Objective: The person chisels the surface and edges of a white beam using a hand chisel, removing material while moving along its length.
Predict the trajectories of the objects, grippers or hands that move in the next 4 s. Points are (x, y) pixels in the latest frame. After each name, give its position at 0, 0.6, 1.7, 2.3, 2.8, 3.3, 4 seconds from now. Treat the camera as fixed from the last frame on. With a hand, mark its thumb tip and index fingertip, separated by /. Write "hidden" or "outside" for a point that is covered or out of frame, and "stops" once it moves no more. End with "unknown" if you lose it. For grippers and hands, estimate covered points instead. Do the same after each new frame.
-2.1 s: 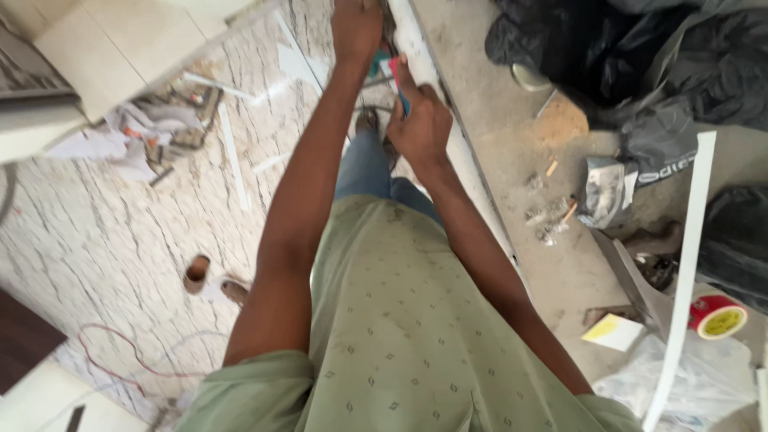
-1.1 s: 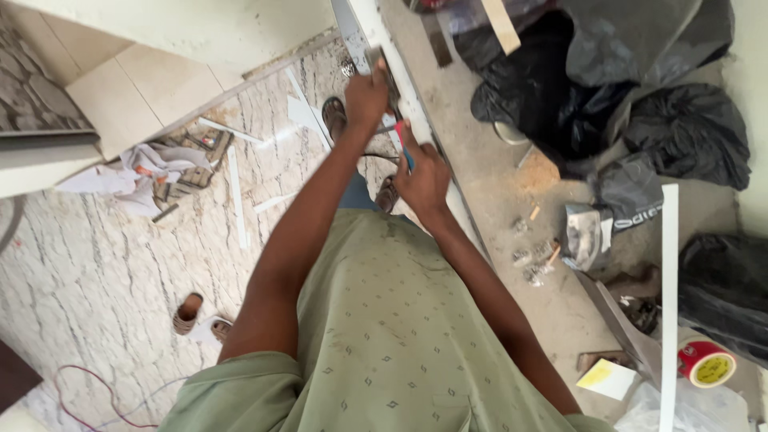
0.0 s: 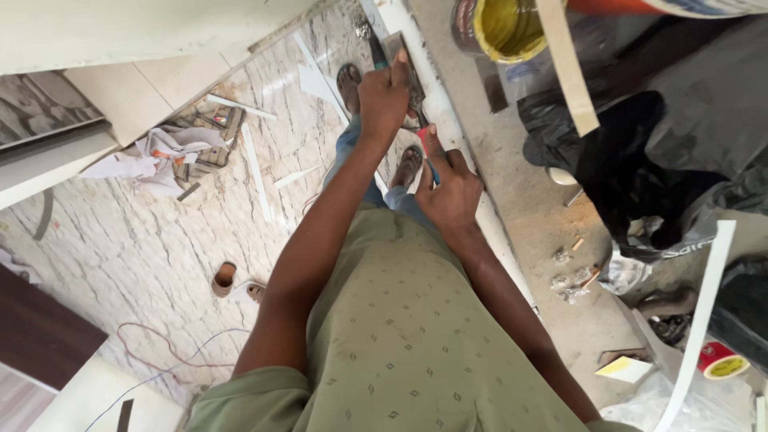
flat metal file/chisel with red and teal handle: (424, 121) (421, 115) (386, 67) (366, 16) (369, 19) (365, 18) (429, 175)
left hand: (402, 57)/(406, 97) (401, 51)/(403, 89) outside/(372, 28) outside outside outside/(354, 3) (339, 28)/outside
right hand: (427, 165)/(431, 130) (423, 158)/(429, 122) (390, 108)/(391, 60) (378, 81)/(379, 26) (374, 62)/outside (372, 69)/(375, 18) (431, 215)/(444, 184)

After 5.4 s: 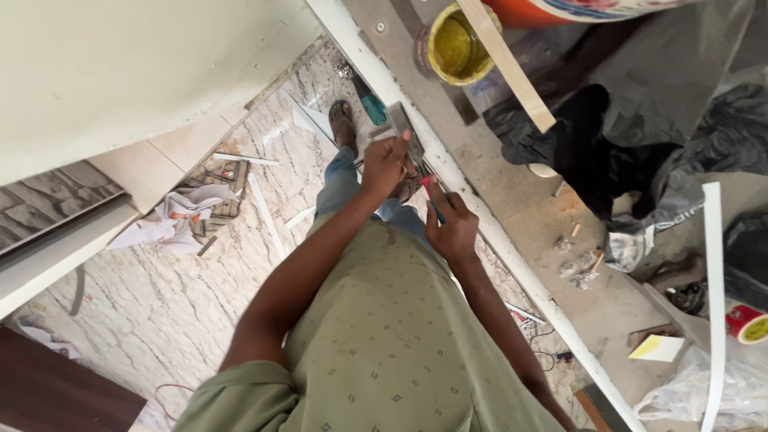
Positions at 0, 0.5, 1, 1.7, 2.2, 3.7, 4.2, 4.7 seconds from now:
flat metal file/chisel with red and teal handle: (424, 172) (397, 141) (336, 83) (454, 244) (482, 278) (511, 273) (519, 280) (514, 284)
left hand: (405, 132)/(405, 161) (376, 101)/(378, 133) (314, 43)/(313, 76) (457, 248)/(455, 240) (471, 284)/(493, 276) (496, 271)/(519, 278) (504, 279)/(528, 288) (503, 281)/(527, 290)
right hand: (428, 203)/(430, 176) (405, 179)/(404, 145) (348, 128)/(350, 83) (474, 267)/(459, 258) (497, 286)/(486, 281) (519, 282)/(496, 283) (523, 286)/(499, 288) (520, 290)/(499, 291)

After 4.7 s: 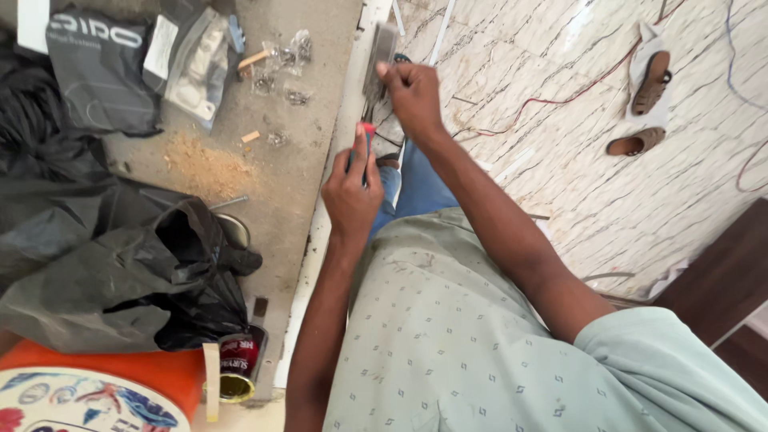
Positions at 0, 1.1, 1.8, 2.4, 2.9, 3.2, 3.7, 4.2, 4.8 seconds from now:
flat metal file/chisel with red and teal handle: (368, 115) (523, 68) outside (653, 23) outside (716, 15) (746, 12) outside outside
left hand: (368, 158)/(358, 129) (421, 112)/(403, 63) (417, 36)/outside (403, 30)/(391, 34) (388, 27)/(382, 30) (396, 31)/(391, 17) outside outside outside
right hand: (379, 66)/(397, 98) (574, 10)/(561, 39) outside outside outside outside outside outside outside

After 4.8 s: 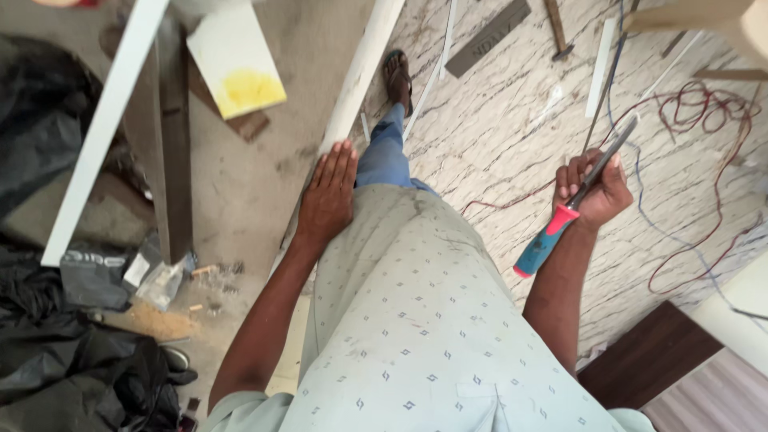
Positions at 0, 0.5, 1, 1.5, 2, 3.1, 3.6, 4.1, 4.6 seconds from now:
flat metal file/chisel with red and teal handle: (575, 200) (485, 266) (338, 257) (302, 255) (310, 229) (318, 205) (324, 199) (330, 171) (333, 176)
left hand: (346, 183)/(349, 150) (339, 224)/(345, 195) (342, 288)/(321, 256) (302, 290)/(292, 272) (308, 265)/(301, 249) (317, 243)/(310, 223) (322, 232)/(317, 207) (329, 218)/(324, 195) (334, 205)/(330, 179)
right hand: (620, 163)/(593, 171) (516, 230)/(499, 239) (349, 224)/(348, 238) (312, 225)/(317, 240) (322, 198)/(331, 222) (333, 169)/(344, 195) (341, 153)/(349, 182) (346, 140)/(358, 170) (351, 126)/(362, 157)

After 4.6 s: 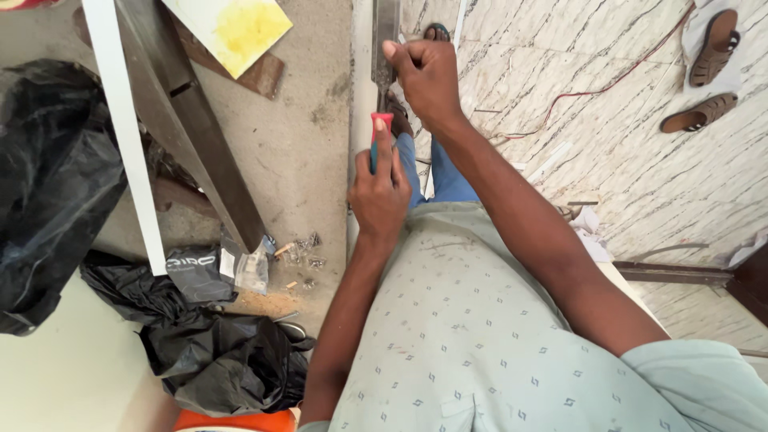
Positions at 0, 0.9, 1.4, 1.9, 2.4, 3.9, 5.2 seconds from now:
flat metal file/chisel with red and teal handle: (382, 103) (387, 27) (392, 3) outside outside outside outside
left hand: (393, 139)/(378, 107) (400, 95)/(384, 52) (408, 61)/(391, 12) (415, 27)/outside outside outside outside
right hand: (386, 29)/(411, 68) outside/(417, 8) outside outside outside outside outside

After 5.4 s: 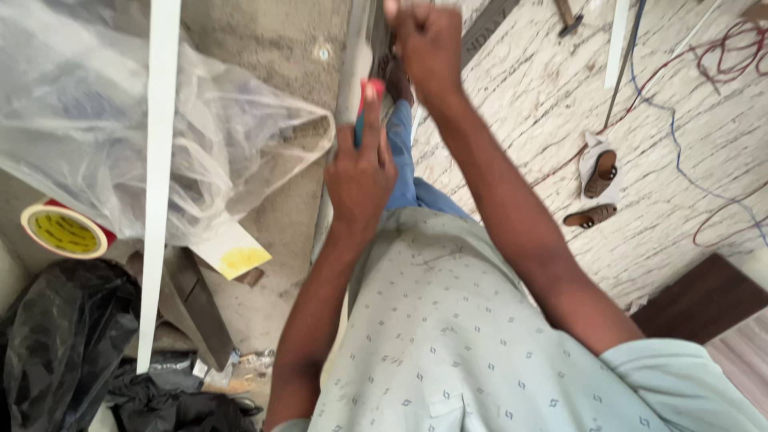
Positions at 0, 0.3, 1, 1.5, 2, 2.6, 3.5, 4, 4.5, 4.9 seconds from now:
flat metal file/chisel with red and teal handle: (374, 71) (375, 56) (384, 18) (387, 23) outside outside outside outside outside outside
left hand: (382, 130)/(371, 91) (383, 127)/(372, 87) (392, 98)/(382, 47) (396, 73)/(385, 17) (397, 67)/(387, 11) (408, 36)/outside outside outside outside outside
right hand: (390, 2)/(404, 45) outside/(401, 38) outside/(416, 3) outside outside outside outside outside outside outside

